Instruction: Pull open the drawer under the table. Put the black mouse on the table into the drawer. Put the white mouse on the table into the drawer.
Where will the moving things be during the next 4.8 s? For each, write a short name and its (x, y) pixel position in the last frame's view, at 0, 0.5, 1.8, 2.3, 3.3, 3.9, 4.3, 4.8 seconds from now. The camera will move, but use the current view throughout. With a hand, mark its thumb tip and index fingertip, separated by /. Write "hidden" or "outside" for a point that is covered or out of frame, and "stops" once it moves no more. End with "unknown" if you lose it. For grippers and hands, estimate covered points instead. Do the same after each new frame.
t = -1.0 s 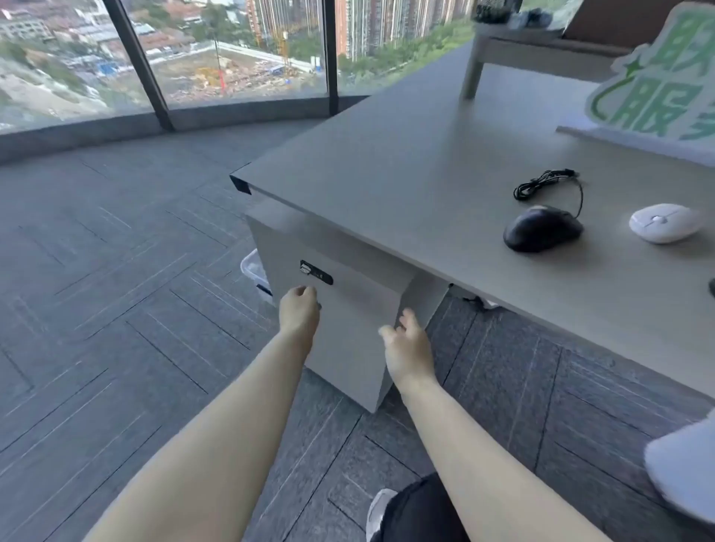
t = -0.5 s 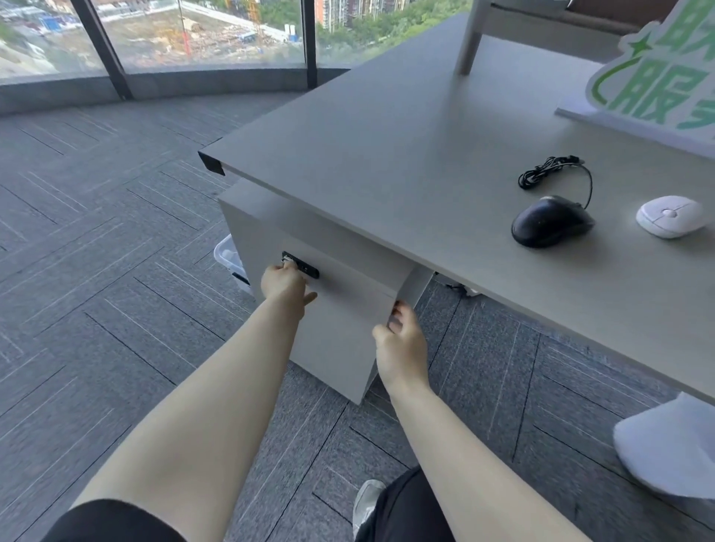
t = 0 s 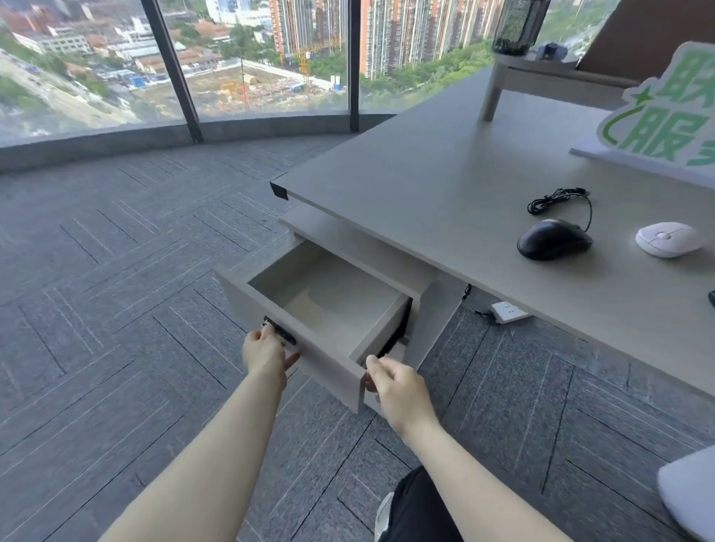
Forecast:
light grey drawer: (318, 313) (283, 351) (290, 322) stops
black wired mouse: (553, 239) (553, 239) (578, 235) (635, 25) (261, 326) (259, 357) stops
black wired mouse: (712, 297) hidden outside outside (302, 338) (326, 350) stops
white wireless mouse: (669, 238) (669, 238) (669, 238) (669, 238) (669, 238) (669, 238) (669, 238) (686, 243)
left hand: (272, 330)/(277, 331) (190, 398)/(201, 396) (588, 248)/(558, 215) (628, 46)/(575, 14) (275, 339)/(252, 322) (331, 257)/(333, 245) (646, 255)/(631, 221) (700, 258)/(689, 227)
right hand: (371, 354)/(372, 388) (282, 456)/(293, 480) outside outside (301, 342)/(312, 315) (381, 260)/(377, 251) outside outside

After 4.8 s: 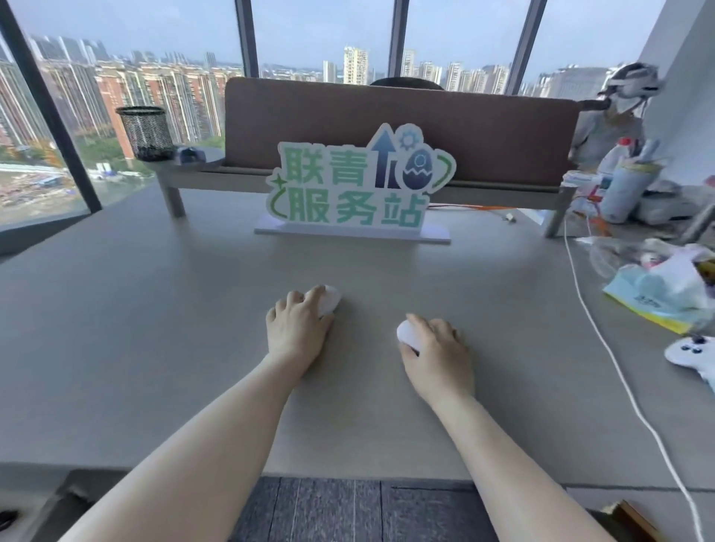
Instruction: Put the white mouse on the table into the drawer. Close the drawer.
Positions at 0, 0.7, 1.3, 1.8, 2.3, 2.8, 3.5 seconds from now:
light grey drawer: (22, 512) (22, 512) (22, 512) (22, 512) outside outside outside
white wireless mouse: (324, 302) outside hidden hidden outside outside hidden
white wireless mouse: (413, 335) outside outside outside stops
left hand: (331, 314)/(321, 288) outside outside outside outside outside outside
right hand: (404, 346)/(411, 319) outside outside outside outside outside outside/(93, 491)

